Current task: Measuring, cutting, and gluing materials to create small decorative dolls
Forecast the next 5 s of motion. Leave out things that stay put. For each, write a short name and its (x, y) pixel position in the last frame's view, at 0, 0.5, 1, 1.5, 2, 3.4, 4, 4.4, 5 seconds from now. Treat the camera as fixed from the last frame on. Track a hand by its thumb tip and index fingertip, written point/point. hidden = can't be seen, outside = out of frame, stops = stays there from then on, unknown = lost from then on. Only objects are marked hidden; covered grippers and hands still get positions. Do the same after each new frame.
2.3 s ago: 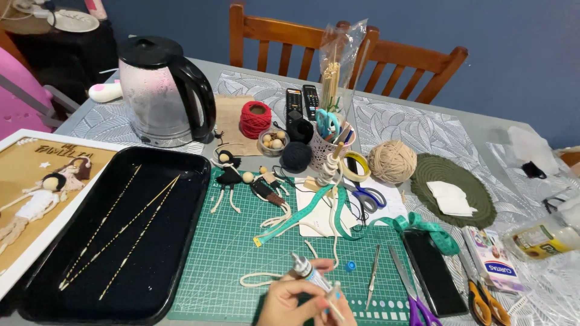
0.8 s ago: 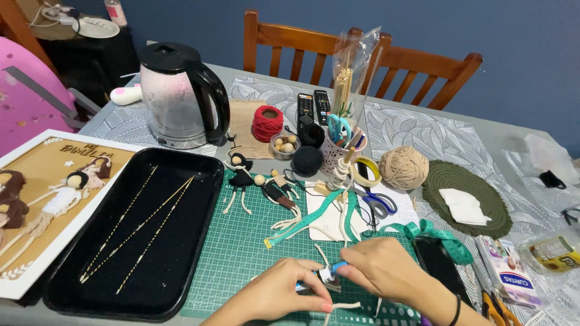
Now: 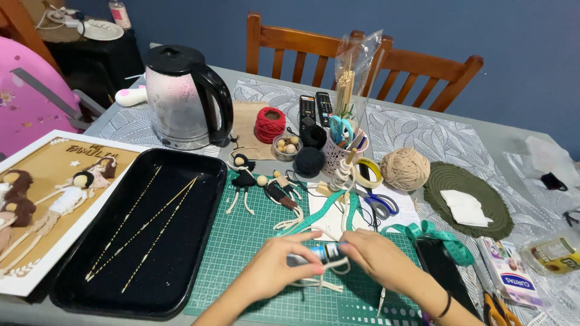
short cream cord piece: (321, 283) (323, 260) (322, 268) (324, 276) (324, 278) (313, 298) (308, 303) (304, 308) (308, 309)
left hand: (324, 273)/(324, 271) (320, 261)/(322, 258) (318, 270)/(319, 269) (320, 278)/(320, 280) (320, 277)/(320, 279) (308, 299)/(309, 300) (306, 303)/(305, 306) (299, 308)/(296, 300) (305, 313)/(305, 303)
right hand: (341, 248)/(347, 255) (323, 285)/(335, 263) (330, 279)/(340, 257) (331, 285)/(331, 261) (331, 282)/(334, 272) (328, 303)/(331, 298) (326, 300)/(322, 292) (323, 301)/(321, 300) (320, 305)/(323, 305)

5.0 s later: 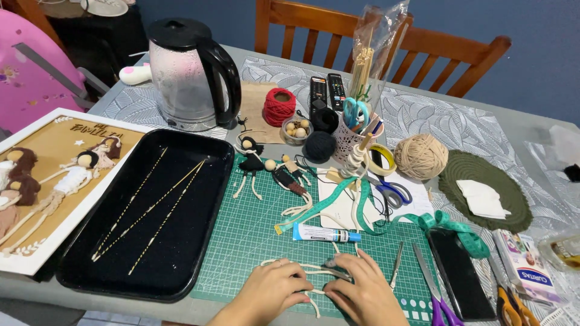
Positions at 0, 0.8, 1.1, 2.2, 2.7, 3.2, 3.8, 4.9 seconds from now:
right hand: (325, 291)/(328, 291) (323, 311)/(325, 285) (323, 304)/(323, 289) (321, 296)/(320, 291) (320, 294)/(324, 279) (320, 294)/(323, 283) (318, 294)/(321, 280) (314, 295)/(322, 282)

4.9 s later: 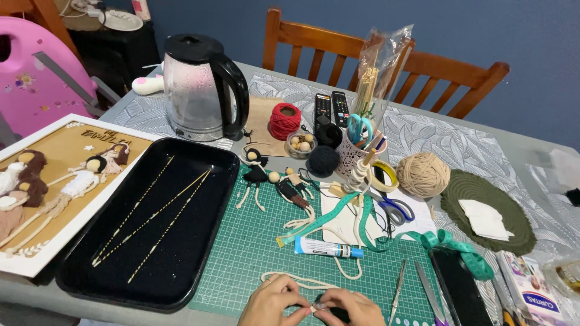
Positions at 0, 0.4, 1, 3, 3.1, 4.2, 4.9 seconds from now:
right hand: (315, 312)/(323, 299) (314, 306)/(321, 302) (315, 303)/(321, 305) (327, 311)/(324, 308) (320, 307)/(325, 310) (316, 311)/(329, 309) (315, 311)/(329, 309)

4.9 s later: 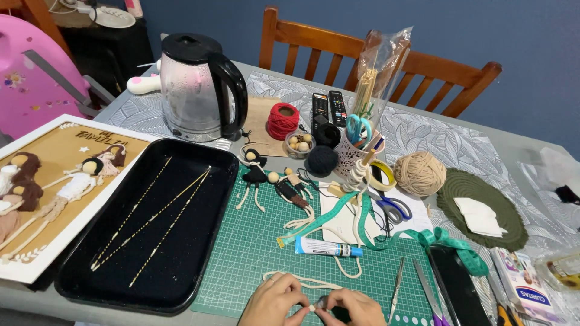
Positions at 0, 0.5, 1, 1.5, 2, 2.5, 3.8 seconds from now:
right hand: (316, 309)/(329, 307) (320, 311)/(331, 306) (321, 309)/(335, 308) (319, 314)/(324, 296) (334, 304)/(342, 295) (351, 299)/(342, 293) (322, 307)/(321, 306)

